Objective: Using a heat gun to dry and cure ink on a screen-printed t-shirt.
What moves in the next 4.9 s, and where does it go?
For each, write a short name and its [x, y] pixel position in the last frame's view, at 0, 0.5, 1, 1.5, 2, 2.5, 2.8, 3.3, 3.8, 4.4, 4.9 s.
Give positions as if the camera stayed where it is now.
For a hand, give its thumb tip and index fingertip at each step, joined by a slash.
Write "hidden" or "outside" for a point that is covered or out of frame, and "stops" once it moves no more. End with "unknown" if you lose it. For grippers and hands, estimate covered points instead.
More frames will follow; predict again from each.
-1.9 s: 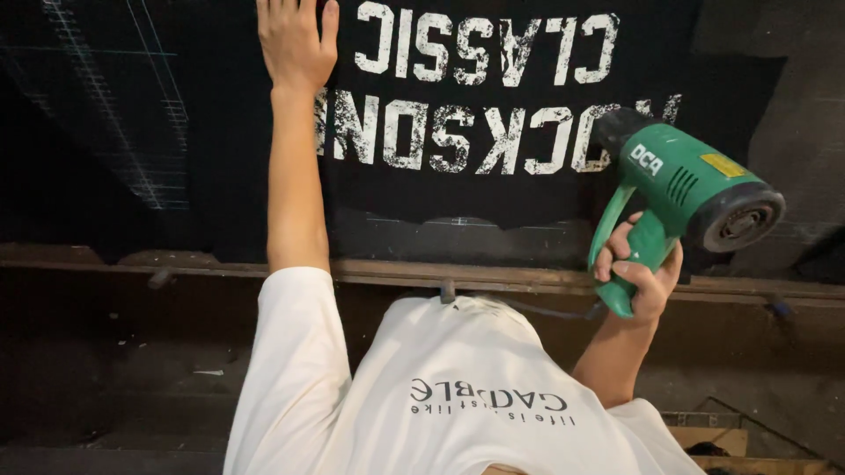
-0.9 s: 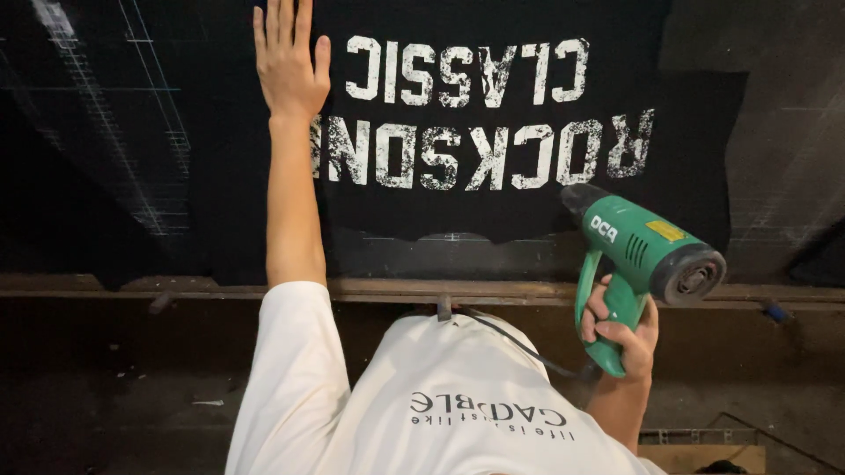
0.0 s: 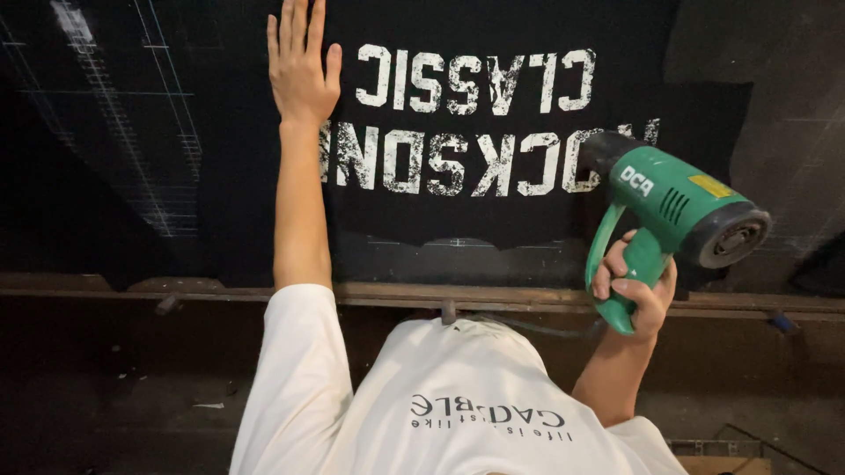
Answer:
green heat gun: [667, 205] [653, 225] [647, 246] [662, 242] [671, 212] [695, 193] [688, 202] [680, 230] [655, 245] [656, 245] [655, 232]
left hand: [336, 44]/[319, 0] [336, 44]/[320, 3] [338, 43]/[321, 0] [375, 110]/[352, 72] [426, 220]/[419, 192] [426, 219]/[416, 192] [425, 220]/[416, 193] [427, 218]/[418, 192] [429, 218]/[422, 191] [431, 201]/[421, 172] [433, 192]/[422, 162]
right hand: [617, 280]/[626, 241] [611, 296]/[618, 259] [610, 317]/[615, 282] [622, 315]/[627, 279] [622, 292]/[634, 247] [643, 271]/[652, 232] [641, 280]/[650, 242] [637, 300]/[644, 269] [616, 322]/[624, 279] [619, 320]/[629, 277] [615, 309]/[623, 264]

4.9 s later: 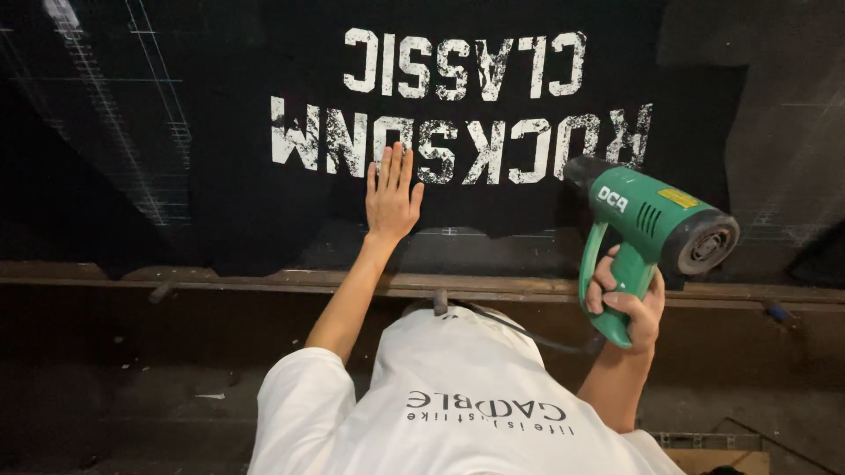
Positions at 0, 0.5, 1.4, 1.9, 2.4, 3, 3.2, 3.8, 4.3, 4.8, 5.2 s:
green heat gun: [644, 218] [652, 191] [676, 177] [672, 180] [673, 198] [656, 227] [638, 227] [681, 186] [721, 170] [717, 171] [707, 190]
left hand: [423, 179]/[411, 148] [422, 180]/[413, 149] [421, 180]/[416, 152] [421, 180]/[415, 153] [422, 181]/[420, 155] [430, 188]/[433, 159] [431, 187]/[434, 159] [433, 189]/[428, 160] stops
right hand: [603, 297]/[612, 251] [605, 273]/[616, 227] [625, 258]/[632, 217] [622, 260]/[630, 220] [624, 273]/[631, 237] [609, 299]/[621, 260] [600, 303]/[608, 260] [633, 264]/[639, 228] [664, 247]/[673, 211] [661, 249]/[669, 213] [656, 262]/[664, 230]

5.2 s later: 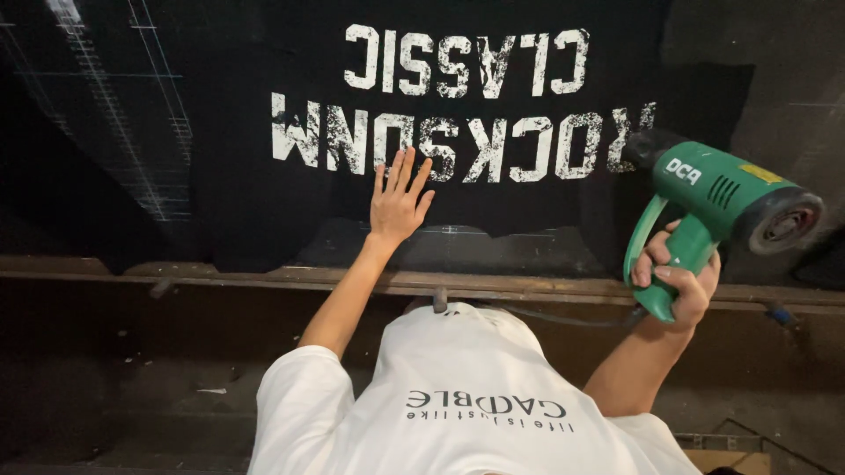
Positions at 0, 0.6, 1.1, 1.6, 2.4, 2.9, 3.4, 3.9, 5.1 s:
green heat gun: [716, 191] [698, 213] [715, 221] [730, 204] [737, 165] [743, 165] [737, 196] [721, 217] [710, 181]
left hand: [434, 188]/[430, 160] [433, 189]/[432, 163] [433, 193]/[436, 168] [432, 195]/[439, 172] [438, 199]/[434, 170] [439, 193]/[429, 164] [438, 193]/[433, 164] [436, 195]/[442, 174] [442, 200]/[441, 172]
right hand: [662, 264]/[670, 231] [651, 284]/[658, 249] [663, 287]/[671, 257] [673, 273]/[682, 242] [677, 241]/[689, 206] [681, 244]/[691, 208] [678, 268]/[687, 235] [667, 284]/[676, 253] [660, 259]/[666, 224]

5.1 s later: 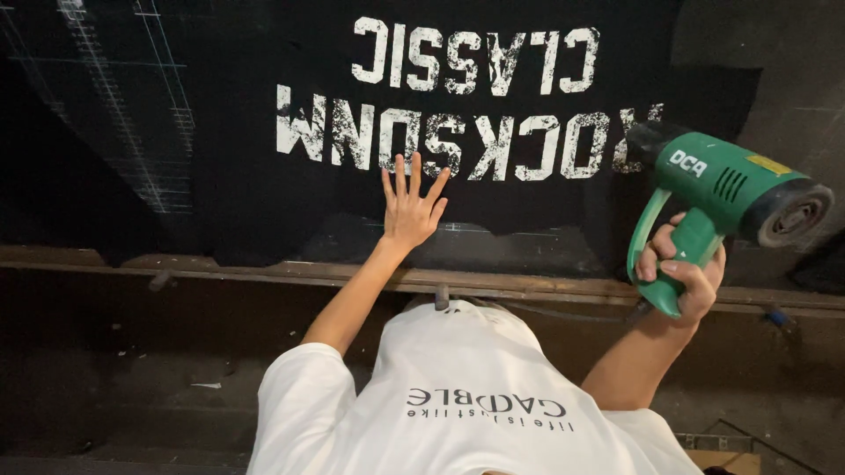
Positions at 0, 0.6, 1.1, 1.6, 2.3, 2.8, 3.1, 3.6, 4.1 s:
green heat gun: [721, 182] [723, 165] [669, 137] [667, 129] [687, 120] [691, 96] [693, 77] [684, 69] [683, 76]
left hand: [448, 196]/[448, 169] [448, 196]/[447, 169] [445, 165]/[440, 134] [452, 167]/[443, 131] stops
right hand: [669, 259]/[675, 224] [663, 247]/[673, 209] [632, 228]/[632, 186] [632, 222]/[630, 179] [645, 213]/[646, 171] [645, 193]/[649, 150] [649, 180]/[650, 136] [641, 176]/[639, 128] [642, 182]/[640, 134]

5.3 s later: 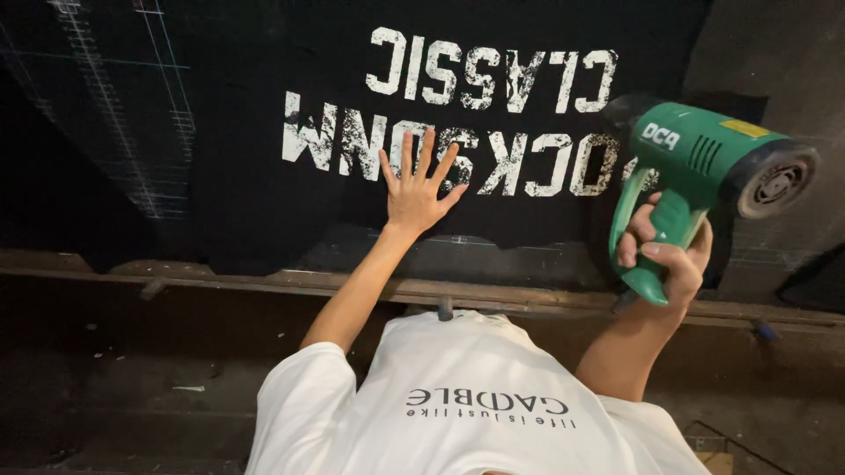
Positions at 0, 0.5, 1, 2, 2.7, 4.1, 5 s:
green heat gun: [695, 153] [669, 112] [656, 99] [668, 135] [658, 164] [627, 127] [599, 150]
right hand: [650, 243]/[653, 203] [629, 213]/[628, 168] [620, 203]/[615, 156] [631, 230]/[629, 185] [621, 260]/[624, 207] [590, 232]/[592, 173] [569, 249]/[570, 197]

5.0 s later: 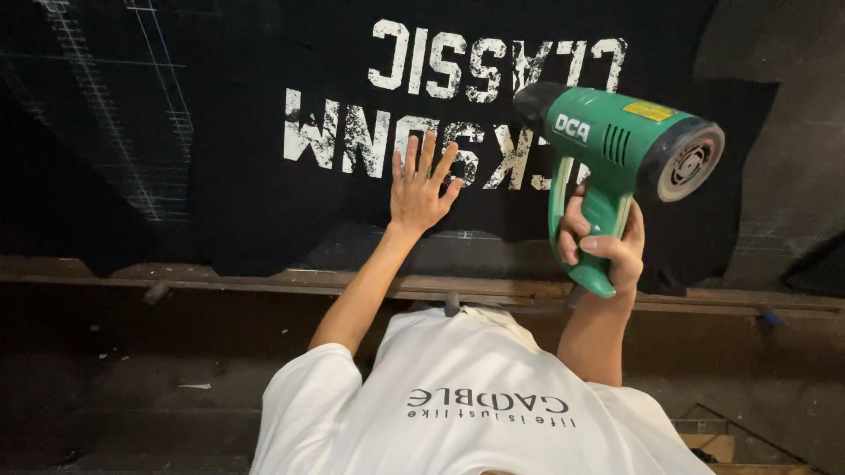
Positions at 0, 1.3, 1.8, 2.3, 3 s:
green heat gun: [609, 142] [639, 106] [625, 143] [630, 128] [606, 91]
right hand: [579, 244]/[579, 191] [595, 217]/[599, 158] [592, 247]/[592, 192] [590, 232]/[594, 177] [573, 203]/[583, 137]

